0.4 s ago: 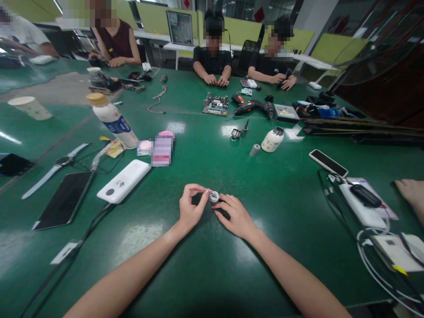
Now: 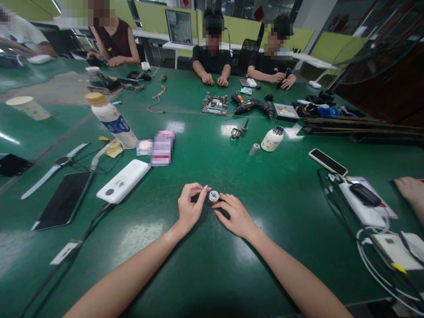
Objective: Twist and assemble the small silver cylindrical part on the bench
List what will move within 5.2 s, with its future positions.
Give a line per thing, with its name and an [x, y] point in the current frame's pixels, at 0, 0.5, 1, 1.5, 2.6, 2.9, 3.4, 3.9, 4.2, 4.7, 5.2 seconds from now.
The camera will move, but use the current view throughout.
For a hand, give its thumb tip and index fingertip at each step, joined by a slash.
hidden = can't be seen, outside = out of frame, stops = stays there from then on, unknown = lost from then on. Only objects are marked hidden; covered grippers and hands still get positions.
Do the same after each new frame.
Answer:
left hand: [206, 188]/[203, 189] [213, 195]/[216, 192] [215, 196]/[216, 193] [208, 189]/[206, 189] [213, 196]/[214, 192] [212, 198]/[214, 190] [213, 198]/[211, 189] [211, 192]/[210, 189] [207, 188]/[205, 186] [207, 188]/[204, 187] [215, 196]/[213, 192]

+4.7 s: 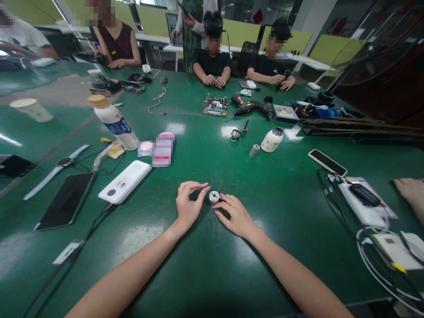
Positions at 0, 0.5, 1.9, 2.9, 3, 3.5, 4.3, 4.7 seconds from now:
left hand: [208, 189]/[205, 187] [215, 196]/[213, 192] [207, 188]/[205, 187] [202, 188]/[199, 176] [203, 188]/[202, 179] [205, 189]/[206, 189] [213, 195]/[212, 189] [214, 197]/[213, 191]

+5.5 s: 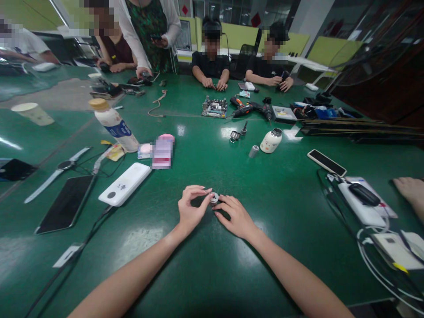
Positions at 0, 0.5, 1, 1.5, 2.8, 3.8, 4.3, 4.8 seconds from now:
left hand: [210, 194]/[206, 193] [206, 191]/[204, 186] [213, 198]/[211, 193] [212, 199]/[213, 190] [212, 198]/[211, 195] [214, 198]/[214, 199] [204, 184]/[205, 183] [205, 185]/[204, 184]

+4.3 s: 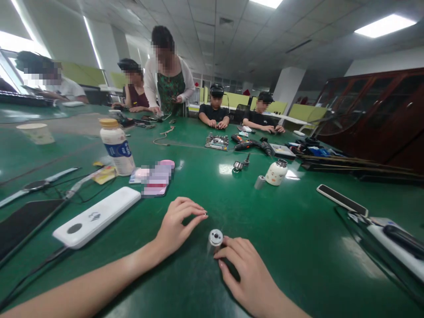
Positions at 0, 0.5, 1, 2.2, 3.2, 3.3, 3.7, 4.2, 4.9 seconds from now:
left hand: [207, 217]/[207, 216] [206, 220]/[205, 219] [205, 219]/[206, 217] [217, 236]/[222, 231] [217, 237]/[219, 232] [217, 238]/[220, 232] [201, 220]/[201, 216] [213, 232]/[214, 226] [216, 238]/[222, 231]
right hand: [225, 261]/[216, 260] [226, 261]/[217, 258] [225, 263]/[216, 258] [225, 264]/[216, 259] [207, 253]/[208, 232] [207, 253]/[208, 233] [205, 253]/[210, 235] [208, 254]/[210, 236] [209, 255]/[211, 236]

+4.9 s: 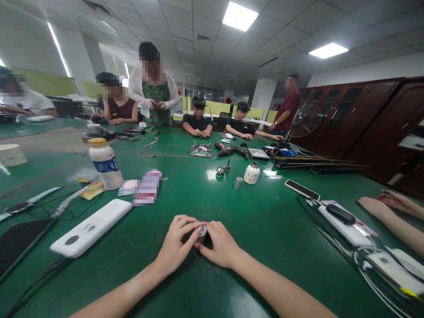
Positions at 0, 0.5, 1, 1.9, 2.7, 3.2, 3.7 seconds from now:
left hand: [200, 230]/[206, 225] [201, 228]/[206, 225] [191, 227]/[194, 223] [200, 229]/[204, 226] [197, 225]/[200, 223] [192, 226]/[195, 222] [201, 232]/[203, 229]

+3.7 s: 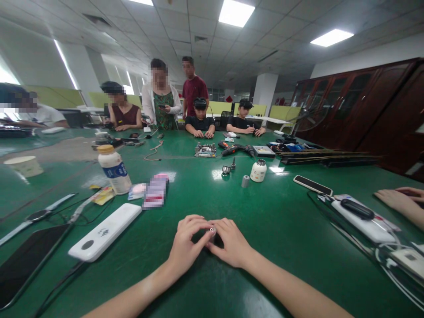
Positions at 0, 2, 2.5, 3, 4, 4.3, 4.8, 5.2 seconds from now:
left hand: [211, 232]/[212, 229] [211, 231]/[214, 229] [211, 231]/[214, 229] [211, 230]/[214, 228] [201, 216]/[203, 213] [198, 219]/[198, 217] [198, 218]/[199, 217] [208, 222]/[210, 223]

